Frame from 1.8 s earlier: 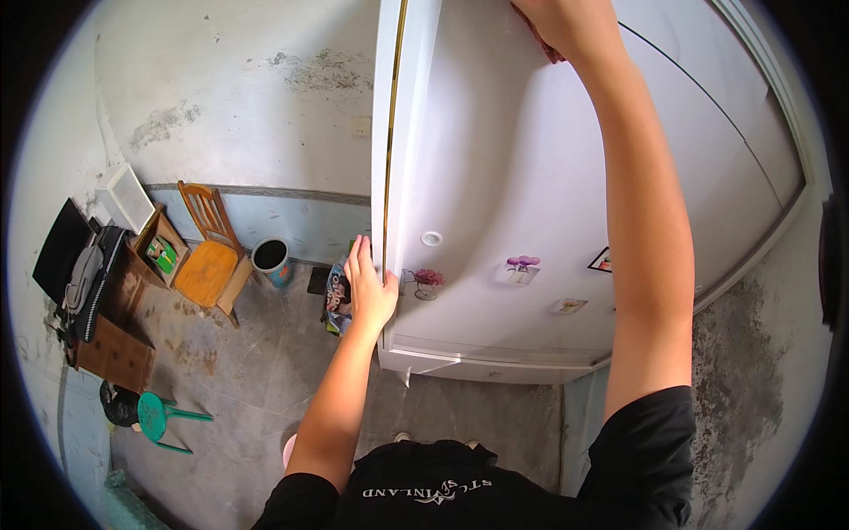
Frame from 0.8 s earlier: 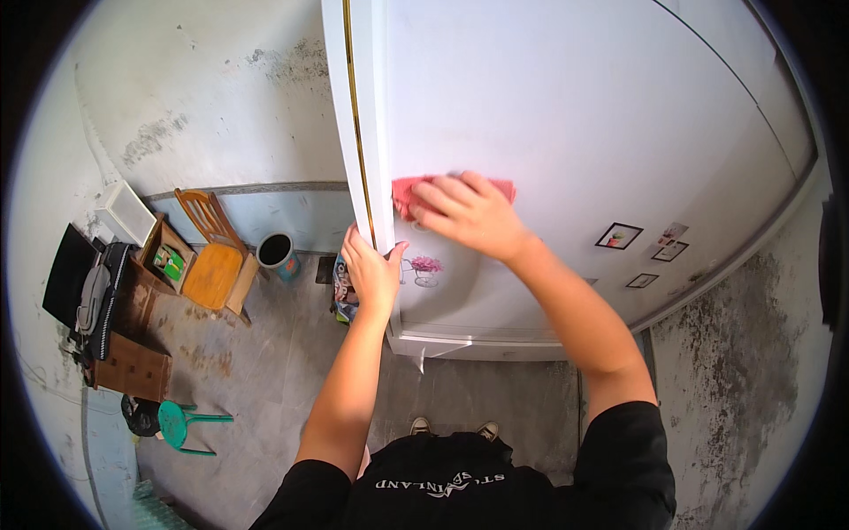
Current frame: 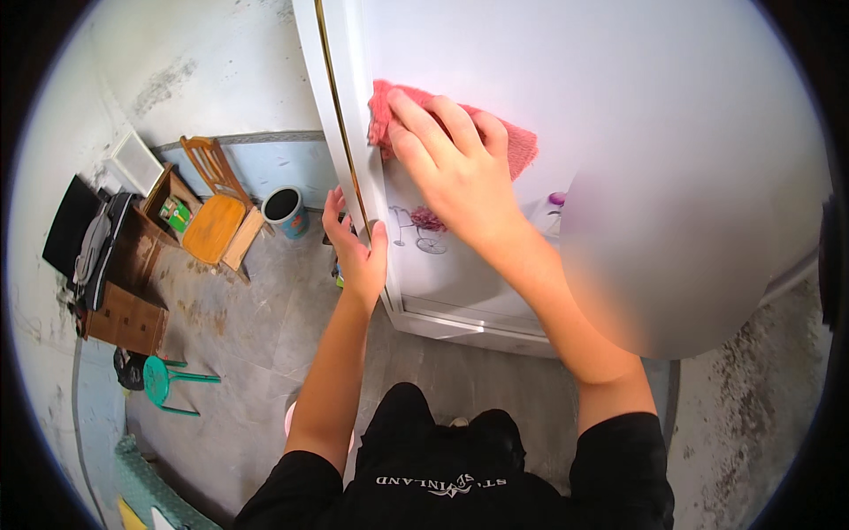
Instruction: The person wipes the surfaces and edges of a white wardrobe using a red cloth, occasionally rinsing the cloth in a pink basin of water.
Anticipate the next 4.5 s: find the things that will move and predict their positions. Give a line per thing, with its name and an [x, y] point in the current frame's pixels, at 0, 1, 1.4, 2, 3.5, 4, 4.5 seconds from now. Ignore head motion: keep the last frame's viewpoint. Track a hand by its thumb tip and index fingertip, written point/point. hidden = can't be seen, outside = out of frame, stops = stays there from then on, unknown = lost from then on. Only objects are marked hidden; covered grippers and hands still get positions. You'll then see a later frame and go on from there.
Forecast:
red cloth: [448, 130] [427, 255] [424, 294] [406, 314] [569, 353] [566, 328] [586, 311]
left hand: [379, 225]/[333, 194] [370, 261]/[365, 242] [383, 263]/[358, 242] [403, 261]/[354, 252] [398, 261]/[348, 251] [391, 252]/[344, 245] [379, 254]/[341, 246]
right hand: [411, 147]/[409, 139] [408, 259]/[409, 257] [411, 302]/[409, 298] [412, 325]/[405, 312] [571, 357]/[587, 345] [557, 325]/[578, 324] [570, 311]/[595, 311]

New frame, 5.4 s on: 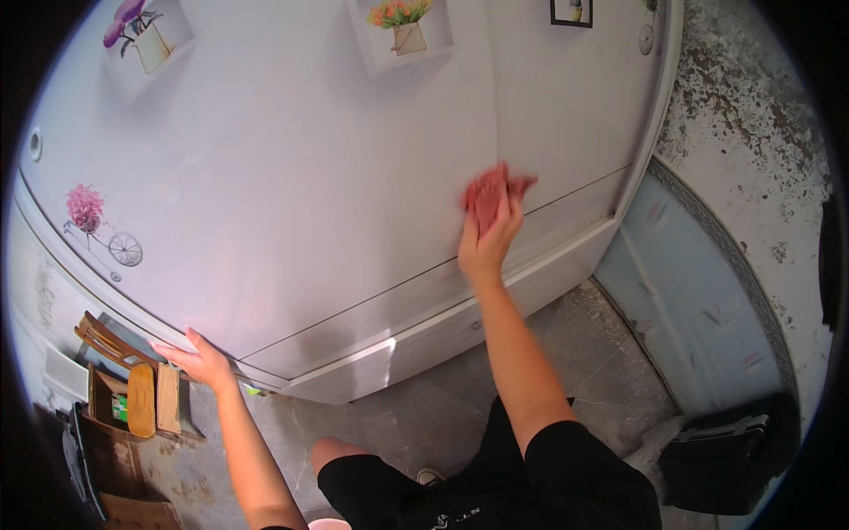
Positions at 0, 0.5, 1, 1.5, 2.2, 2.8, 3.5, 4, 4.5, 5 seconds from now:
red cloth: [491, 196] [495, 162] outside outside hidden hidden hidden hidden hidden [110, 204]
left hand: [186, 328]/[152, 343] [182, 324]/[140, 326] [203, 261]/[188, 219] [221, 250]/[203, 211] [222, 249]/[207, 209] [222, 250]/[204, 211] [221, 251]/[202, 211] [234, 246]/[214, 205] [207, 267]/[170, 235] [153, 289]/[105, 301]
right hand: [467, 208]/[500, 179] [476, 168]/[507, 133] outside unknown

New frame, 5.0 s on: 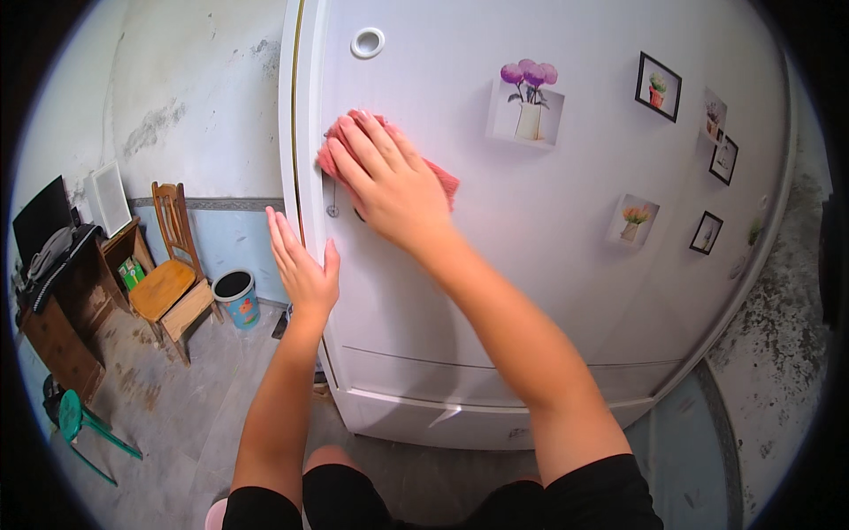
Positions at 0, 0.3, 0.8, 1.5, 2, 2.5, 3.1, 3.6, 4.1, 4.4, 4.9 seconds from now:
red cloth: [385, 162] [582, 87] [382, 59] [657, 142] [511, 92] [480, 120] [523, 113] [381, 110] [368, 229] [369, 324] [381, 406]
left hand: [329, 242]/[283, 212] [330, 243]/[281, 216] [335, 245]/[287, 218] [325, 244]/[281, 217] [332, 244]/[285, 218] [323, 246]/[277, 219] [336, 245]/[285, 218] [335, 246]/[286, 218] [305, 249]/[284, 215] [320, 248]/[282, 213] [337, 273]/[274, 247]
right hand: [359, 175]/[347, 136] [558, 84]/[573, 47] [360, 50]/outside [661, 125]/[676, 99] [482, 105]/[516, 54] [472, 135]/[475, 82] [510, 110]/[516, 76] [346, 113]/[341, 100] [343, 244]/[340, 232] [351, 336]/[346, 322] [376, 416]/[369, 401]

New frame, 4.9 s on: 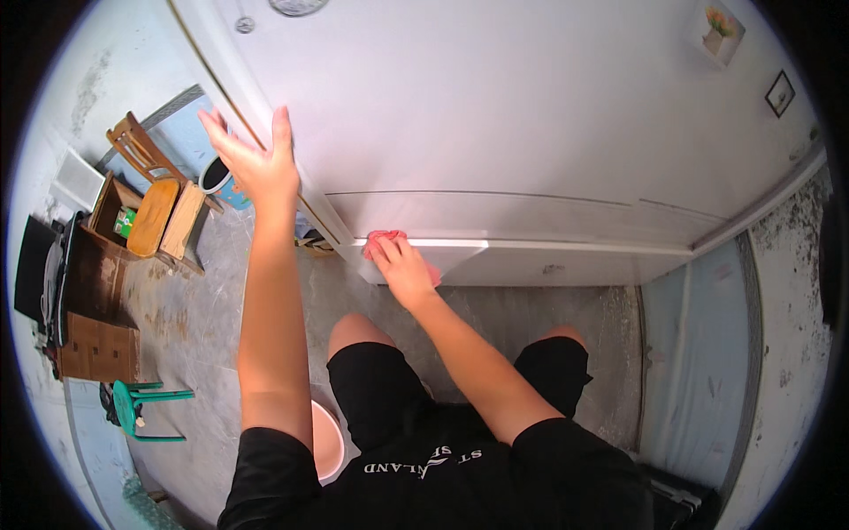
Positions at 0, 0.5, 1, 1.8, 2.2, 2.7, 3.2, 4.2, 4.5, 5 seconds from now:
red cloth: [393, 252] [570, 250] outside [406, 232] [539, 35] [492, 205] [632, 70] [658, 156] [586, 233] [585, 249]
left hand: [287, 106]/[204, 112] [301, 143]/[245, 139] [310, 144]/[252, 141] [305, 148]/[248, 147] [302, 151]/[244, 152] [288, 156]/[237, 157] [285, 153]/[237, 155] [267, 146]/[217, 155] stops
right hand: [389, 265]/[377, 248] [571, 271]/[566, 243] [579, 17]/outside [404, 245]/[379, 235] [552, 78]/[517, 49] [488, 215]/[468, 207] [631, 107]/[632, 72] [661, 154]/[685, 148] [593, 226]/[613, 221] [596, 231]/[606, 225]

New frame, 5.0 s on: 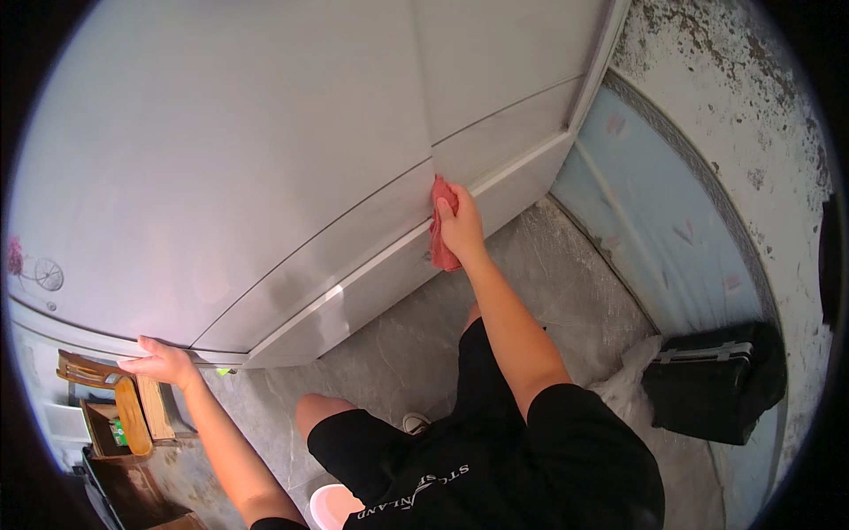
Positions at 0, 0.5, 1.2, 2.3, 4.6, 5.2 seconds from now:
red cloth: [443, 223] [412, 2] hidden hidden hidden hidden
left hand: [139, 333]/[119, 357] [117, 331]/[83, 349] unknown
right hand: [441, 199]/[450, 184] outside unknown

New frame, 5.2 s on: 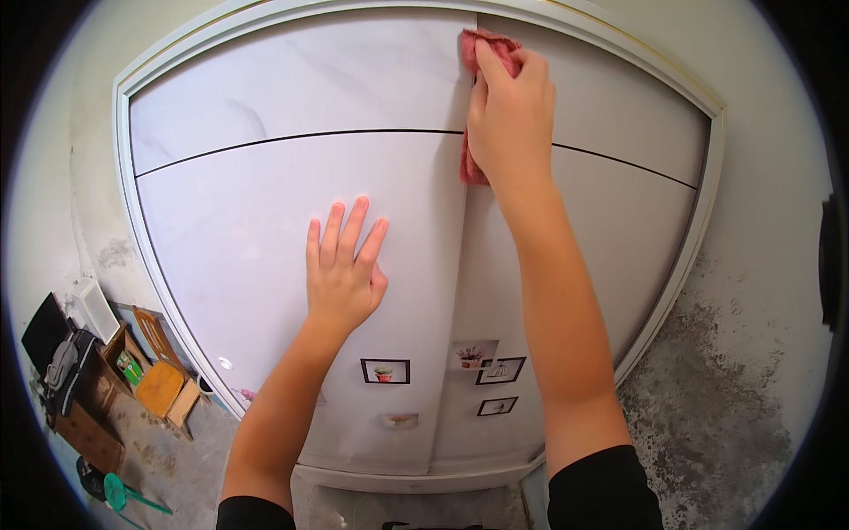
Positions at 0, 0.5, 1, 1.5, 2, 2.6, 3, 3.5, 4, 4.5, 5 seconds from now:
red cloth: [483, 93] [496, 83] [481, 89] [494, 88] [594, 106] [480, 74] [481, 73] [505, 81] [498, 242] [544, 91] [499, 195]
left hand: [359, 259]/[381, 218] [435, 492]/outside outside [402, 331]/[458, 314] [392, 257]/[425, 220] [402, 258]/[436, 220] [407, 259]/[440, 220] [408, 259]/[441, 218] [400, 257]/[436, 217] [392, 258]/[424, 217] [384, 258]/[415, 218]
right hand: [483, 86]/[478, 49] [492, 70]/[486, 32] [478, 67]/[469, 35] [486, 78]/[477, 42] [589, 92]/[591, 59] [481, 56]/[477, 19] [481, 54]/[470, 20] [505, 66]/[494, 31] [498, 263]/[478, 241] [531, 99]/[527, 55] [499, 222]/[486, 197]

